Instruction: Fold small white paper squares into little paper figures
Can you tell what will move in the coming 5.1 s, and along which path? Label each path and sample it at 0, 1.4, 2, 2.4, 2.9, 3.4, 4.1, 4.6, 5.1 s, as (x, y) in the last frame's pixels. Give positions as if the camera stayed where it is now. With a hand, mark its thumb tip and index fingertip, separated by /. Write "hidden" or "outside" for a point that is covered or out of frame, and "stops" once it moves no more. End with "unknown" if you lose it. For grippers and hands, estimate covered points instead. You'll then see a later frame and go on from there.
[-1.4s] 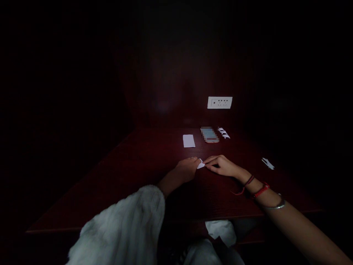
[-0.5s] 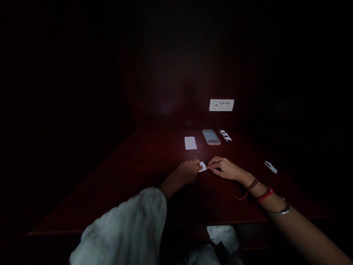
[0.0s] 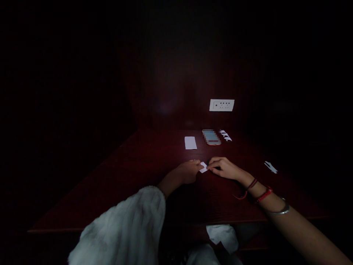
right hand: (212, 169)/(206, 170) (210, 166)/(207, 162) (211, 165)/(208, 166) (210, 168)/(208, 171) (211, 169)/(208, 171) (210, 167)/(207, 169) (211, 170)/(208, 168) (212, 172)/(209, 165) (208, 172)/(204, 164)

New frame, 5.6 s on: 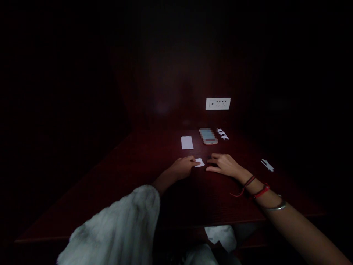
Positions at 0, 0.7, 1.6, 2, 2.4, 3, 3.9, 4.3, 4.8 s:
small folded white paper: (199, 163) (199, 165) (199, 166) (199, 166) (200, 166) stops
right hand: (209, 170)/(207, 162) (208, 168)/(204, 164) (206, 169)/(203, 167) (207, 165)/(206, 167) (206, 169)/(203, 168) (206, 166)/(205, 167) (206, 162)/(207, 163) (209, 162)/(207, 162) (209, 168)/(204, 167)

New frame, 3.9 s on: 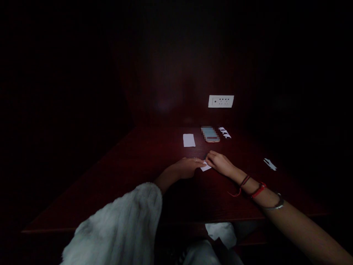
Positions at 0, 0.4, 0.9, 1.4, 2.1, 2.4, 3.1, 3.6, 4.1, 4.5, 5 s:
right hand: (207, 161)/(208, 162) (210, 160)/(208, 161) (210, 166)/(205, 165) (211, 167)/(203, 166) (212, 164)/(207, 163) (209, 165)/(208, 163) (207, 163)/(202, 160) (208, 162)/(204, 158) (208, 161)/(207, 162) (208, 162)/(206, 163) (208, 165)/(205, 167)

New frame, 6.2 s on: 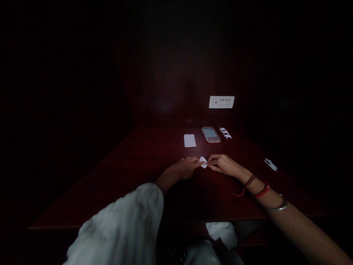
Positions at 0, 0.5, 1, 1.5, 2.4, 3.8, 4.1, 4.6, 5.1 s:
left hand: (194, 170)/(206, 163) (193, 172)/(204, 164) (194, 173)/(204, 164) (195, 174)/(204, 163) (195, 170)/(205, 164) (199, 164)/(196, 162) (199, 163)/(199, 163) (199, 164)/(200, 161) (199, 166)/(202, 165)

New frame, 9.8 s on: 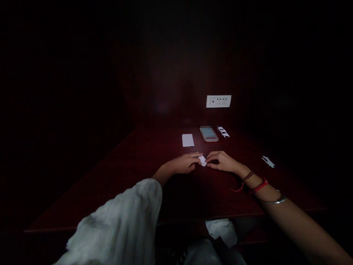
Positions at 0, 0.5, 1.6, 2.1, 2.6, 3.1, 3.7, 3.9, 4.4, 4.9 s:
right hand: (209, 165)/(205, 164) (208, 164)/(205, 164) (209, 159)/(208, 161) (208, 159)/(208, 161) (207, 158)/(207, 160) (207, 157)/(205, 157) (210, 163)/(203, 162) stops

